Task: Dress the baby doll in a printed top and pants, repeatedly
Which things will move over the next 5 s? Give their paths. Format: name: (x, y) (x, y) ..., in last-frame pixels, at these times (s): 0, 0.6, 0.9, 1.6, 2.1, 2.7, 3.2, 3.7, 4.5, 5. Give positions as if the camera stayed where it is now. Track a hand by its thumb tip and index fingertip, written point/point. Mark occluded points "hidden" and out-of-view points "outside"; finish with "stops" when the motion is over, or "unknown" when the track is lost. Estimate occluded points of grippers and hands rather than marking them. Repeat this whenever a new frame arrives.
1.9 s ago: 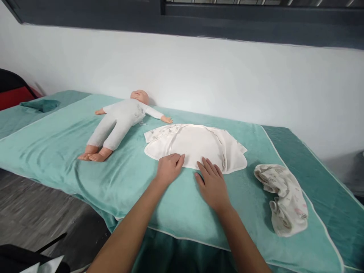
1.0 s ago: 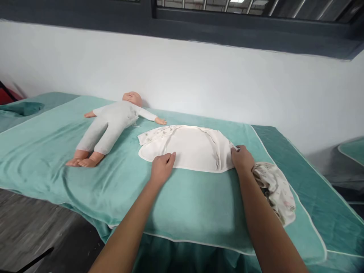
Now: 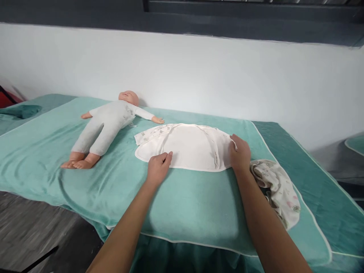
baby doll: (112, 118) (112, 118) (112, 118) (112, 118) (112, 118) (122, 112) (190, 133) (192, 143) (201, 146) (201, 146)
white printed baby top: (189, 146) (188, 147) (193, 146) (198, 147) (198, 147) (198, 147) (198, 147) (198, 147) (177, 156) (176, 157)
left hand: (171, 153)/(168, 165) (165, 150)/(164, 161) (166, 151)/(168, 154) (168, 150)/(170, 154) (88, 132)/(86, 123) (109, 116)/(118, 118) (185, 144)/(182, 138) (175, 146)/(175, 142) (155, 134)/(151, 133) (148, 130)/(148, 133)
right hand: (232, 142)/(229, 137) (207, 137)/(203, 130) (165, 127)/(166, 125) (160, 133)/(161, 124) (139, 107)/(148, 103) (124, 92)/(135, 97) (189, 110)/(194, 111) (160, 131)/(163, 127) (159, 133)/(168, 132) (161, 134)/(169, 133)

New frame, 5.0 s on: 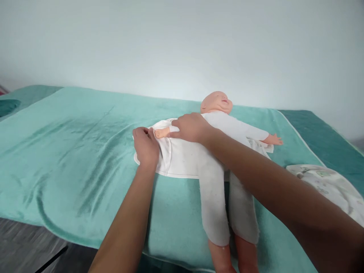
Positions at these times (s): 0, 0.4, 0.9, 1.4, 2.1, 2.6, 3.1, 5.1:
baby doll: (222, 148) (222, 148) (221, 146) (220, 137) (196, 138) (200, 140) (195, 142) (192, 147)
white printed baby top: (185, 158) (185, 158) (187, 159) (186, 152) (222, 158) (217, 152) (215, 152) (189, 141)
left hand: (150, 128)/(149, 132) (157, 128)/(159, 127) (177, 129)/(177, 121) (176, 129)/(179, 130) (184, 115)/(181, 123) (192, 114)/(195, 117) (222, 122)/(222, 117) (214, 111)/(202, 117)
right hand: (167, 134)/(177, 131) (167, 134)/(177, 131) (177, 129)/(177, 128) (242, 124)/(240, 126) (218, 130)/(215, 119) (227, 126)/(222, 123) (260, 120)/(260, 120) (204, 152)/(201, 144)

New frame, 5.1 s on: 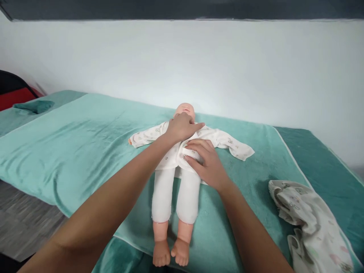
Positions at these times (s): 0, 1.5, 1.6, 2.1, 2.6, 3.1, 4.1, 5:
left hand: (202, 123)/(191, 127) (128, 138)/(131, 130) (128, 136)/(131, 132) (133, 137)/(135, 133) (125, 132)/(121, 132) (124, 134)/(122, 132) (125, 134)/(127, 134) (133, 144)/(138, 140)
right hand: (186, 156)/(184, 150) (211, 143)/(215, 134) (219, 142)/(223, 135) (242, 146)/(248, 147) (243, 146)/(247, 139) (238, 147)/(244, 139) (183, 120)/(180, 114) (207, 135)/(205, 134)

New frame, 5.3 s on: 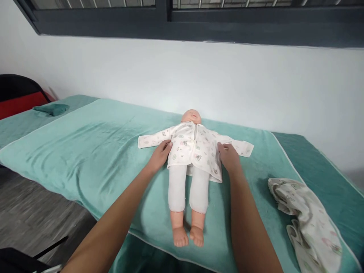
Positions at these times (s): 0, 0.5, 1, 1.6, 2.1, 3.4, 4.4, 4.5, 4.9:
baby doll: (191, 152) (198, 137) (197, 139) (199, 141) (198, 146) stops
white printed baby top: (193, 146) (200, 133) (199, 135) (201, 134) (201, 138) stops
white printed baby pants: (307, 218) (307, 218) (307, 218) (307, 218) (307, 218) (256, 209) hidden hidden hidden
left hand: (172, 143)/(174, 142) (185, 134)/(185, 128) (179, 151)/(179, 138) (181, 151)/(182, 145) (178, 154)/(179, 147) (195, 202)/(197, 184) unknown
right hand: (219, 143)/(221, 148) (216, 138)/(218, 133) (216, 148)/(219, 140) (214, 159)/(215, 153) (224, 164)/(222, 163) (261, 201)/(271, 212) unknown

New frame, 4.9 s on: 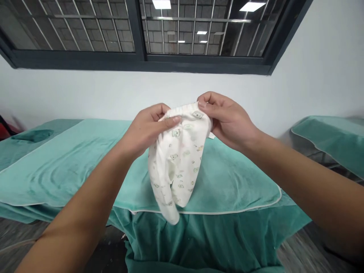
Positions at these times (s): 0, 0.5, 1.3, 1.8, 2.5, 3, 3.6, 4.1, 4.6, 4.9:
white printed baby pants: (179, 154) (196, 158) (179, 154) (182, 151) (185, 179) (187, 166) (184, 162) (180, 165) stops
left hand: (181, 115)/(172, 119) (198, 139)/(197, 138) (179, 127)/(184, 126) (181, 135)/(184, 128) (191, 162)/(192, 163) (196, 158)/(197, 154) (185, 144)/(184, 141) (183, 143)/(179, 143) (181, 140)/(177, 140) (179, 141)/(177, 142)
right hand: (194, 104)/(198, 112) (200, 99)/(190, 120) (181, 145)/(178, 146) (194, 124)/(187, 125) (195, 162)/(193, 161) unknown

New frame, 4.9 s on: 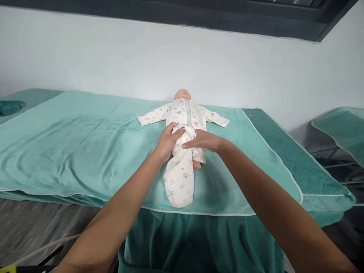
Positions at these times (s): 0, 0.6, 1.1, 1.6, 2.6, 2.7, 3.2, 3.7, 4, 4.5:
white printed baby pants: (182, 161) (183, 156) (192, 152) (185, 150) (191, 170) (189, 169) (183, 161) (179, 154) (179, 149) (183, 152)
left hand: (185, 128)/(182, 129) (186, 131)/(184, 129) (197, 141)/(195, 139) (188, 128)/(187, 131) (183, 171)/(180, 171) (178, 167)/(175, 167) (175, 152)/(175, 148) (173, 137)/(170, 142) (174, 129)/(170, 134) (172, 133)/(169, 137)
right hand: (182, 146)/(178, 142) (184, 141)/(179, 138) (189, 135)/(186, 130) (188, 139)/(182, 132) (187, 154)/(185, 155) (185, 154)/(185, 156) (185, 148)/(181, 147) (186, 145)/(181, 144) (185, 138)/(183, 135) (182, 154)/(181, 147)

